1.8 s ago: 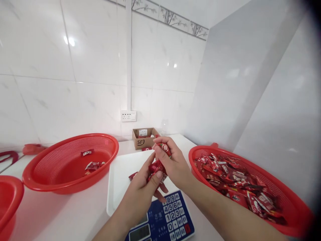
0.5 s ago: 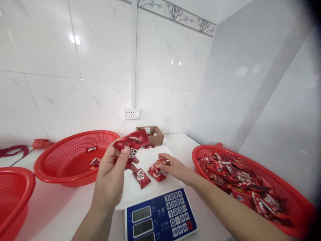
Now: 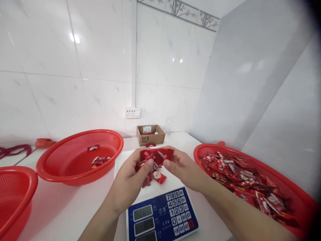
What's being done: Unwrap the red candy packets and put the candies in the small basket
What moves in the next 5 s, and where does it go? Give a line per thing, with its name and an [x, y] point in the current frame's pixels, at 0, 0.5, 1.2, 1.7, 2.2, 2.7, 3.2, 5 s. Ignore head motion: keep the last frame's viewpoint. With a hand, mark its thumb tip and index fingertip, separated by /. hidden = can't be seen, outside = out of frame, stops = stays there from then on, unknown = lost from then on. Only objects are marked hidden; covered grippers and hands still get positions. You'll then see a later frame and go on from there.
pink-red candy packet with cream heart: [161, 155] [173, 154] [175, 175] [170, 177] [171, 177] [176, 178] [183, 179] [237, 231]
red candy packet with white lettered label: [145, 159] [143, 153] [153, 156] [160, 163] [161, 164] [162, 167] [165, 171] hidden
left hand: [154, 156]/[155, 153] [141, 149]/[141, 144] [155, 161]/[160, 162] [170, 174]/[163, 183] [171, 174]/[163, 184] [169, 176]/[163, 191] [169, 179]/[160, 194] unknown
right hand: [160, 156]/[153, 156] [175, 146]/[178, 159] [174, 166]/[178, 181] [168, 183]/[163, 182] [168, 180]/[166, 186] [172, 176]/[173, 184] [174, 175]/[177, 188] [225, 216]/[223, 213]

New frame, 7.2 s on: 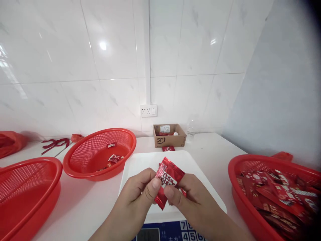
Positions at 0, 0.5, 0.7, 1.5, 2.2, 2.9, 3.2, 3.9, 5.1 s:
red candy packet with round white logo: [169, 191] [169, 191] [169, 191] [169, 191] [174, 196] [172, 205] [173, 201] hidden [157, 188]
red candy packet with gold pattern: [166, 170] [166, 170] [166, 170] [166, 170] [166, 170] [166, 170] [166, 170] [173, 167] [188, 181]
pink-red candy packet with cream heart: [187, 192] [187, 192] [187, 192] [187, 192] [187, 192] [187, 192] [187, 192] [193, 196] [173, 203]
red candy packet with white lettered label: [167, 181] [165, 185] [166, 185] [155, 169] hidden hidden hidden hidden [157, 173]
small red plastic basket: [24, 197] [24, 197] [24, 197] [24, 197] [24, 197] [24, 197] [24, 197] [24, 197] [104, 148]
left hand: [160, 175]/[159, 197] [159, 176]/[150, 203] [160, 176]/[153, 203] [154, 169]/[156, 169] [175, 214]/[177, 194] [186, 231]/[181, 189] [185, 208]/[177, 175] [196, 207]/[191, 180] [131, 152]/[129, 144]
right hand: [162, 185]/[166, 205] [158, 198]/[161, 210] [162, 199]/[156, 193] [175, 163]/[170, 154] [188, 157]/[182, 150] [198, 156]/[191, 150] [210, 153]/[202, 148] [219, 156]/[213, 152] [209, 160]/[200, 158]

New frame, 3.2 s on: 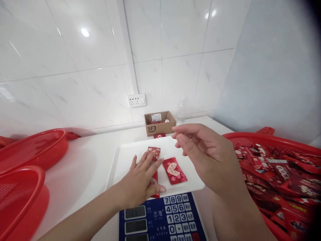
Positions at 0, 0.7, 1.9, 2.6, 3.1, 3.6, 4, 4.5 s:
red candy packet with round white logo: [154, 182] hidden [130, 172] [130, 172] [131, 172] hidden hidden hidden
red candy packet with gold pattern: [154, 153] [157, 153] [154, 163] [154, 163] [154, 163] [154, 163] [154, 163] [158, 163]
pink-red candy packet with cream heart: [175, 171] [172, 176] [140, 184] [140, 184] [140, 184] [140, 184] [140, 184] [149, 180]
small red plastic basket: [16, 201] [16, 201] [88, 142] [92, 141] stops
left hand: [166, 187]/[162, 159] [177, 185]/[175, 162] [120, 144]/[117, 137] [115, 148]/[114, 144] [145, 173]/[142, 155] [136, 167]/[140, 164] [118, 137]/[116, 131] [161, 182]/[156, 153]
right hand: [177, 135]/[170, 131] [184, 136]/[177, 133] [175, 142]/[167, 140] [170, 144]/[163, 144] [168, 146]/[161, 146] [167, 147]/[161, 148] stops

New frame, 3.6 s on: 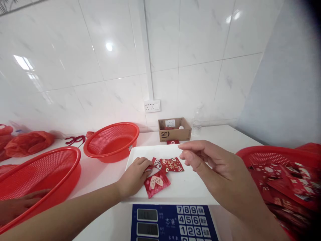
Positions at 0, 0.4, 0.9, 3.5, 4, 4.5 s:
red candy packet with gold pattern: [173, 165] [173, 165] [175, 166] hidden [104, 148] [104, 148]
pink-red candy packet with cream heart: [157, 183] [157, 183] [165, 181] hidden [109, 153] [109, 153]
left hand: [150, 169]/[154, 167] [134, 139]/[133, 133] [175, 188]/[170, 159] unknown
right hand: [185, 151]/[178, 151] [186, 152]/[179, 154] [185, 152]/[179, 153] [244, 196]/[240, 185] [256, 193]/[254, 186] [265, 209]/[260, 199]

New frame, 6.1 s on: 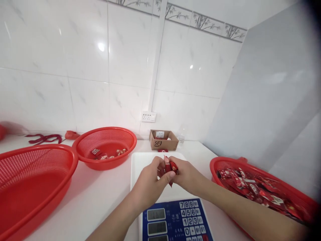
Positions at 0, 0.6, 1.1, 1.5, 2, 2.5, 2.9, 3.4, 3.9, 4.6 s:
slim pink candy packet: [167, 163] [154, 164] [160, 183] [158, 174] stops
small orange-red candy packet: [173, 167] [164, 178] [168, 181] stops
dark red candy packet with white heart: [171, 175] [171, 168] [173, 173] stops
dark red candy packet with white lettering and flower: hidden hidden hidden hidden hidden hidden [257, 190] [188, 173] [159, 158] [150, 152]
left hand: [172, 171]/[168, 172] [155, 160]/[158, 159] [159, 178]/[167, 183] [160, 182]/[165, 186] [158, 161]/[156, 158] [162, 165]/[160, 162] [162, 167]/[161, 164] [179, 181]/[176, 171] [162, 158]/[160, 157] [153, 151]/[145, 142]
right hand: [165, 175]/[169, 173] [166, 172]/[163, 168] [170, 167]/[167, 161] [172, 177]/[168, 172] [256, 213]/[248, 204] [243, 194]/[240, 188] [248, 185]/[247, 182] [182, 155]/[181, 162] [167, 151]/[162, 153] [165, 165]/[164, 161]

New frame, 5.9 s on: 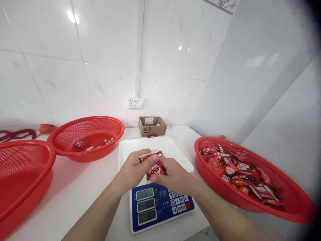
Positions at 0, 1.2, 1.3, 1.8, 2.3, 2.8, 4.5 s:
dark red candy packet with white lettering and flower: [153, 165] [169, 186] [170, 186] [181, 187] [181, 186] [181, 184] [170, 166]
left hand: [160, 153]/[151, 167] [184, 202]/[168, 196] [185, 200]/[166, 193] [185, 199]/[172, 203] [194, 210]/[173, 206] [191, 195]/[182, 210] [180, 170]/[170, 165]
right hand: [146, 175]/[151, 177] [168, 182]/[169, 192] [167, 178]/[172, 192] [182, 194]/[180, 193] [178, 190]/[183, 197] [187, 214]/[166, 189] [177, 158]/[171, 173]

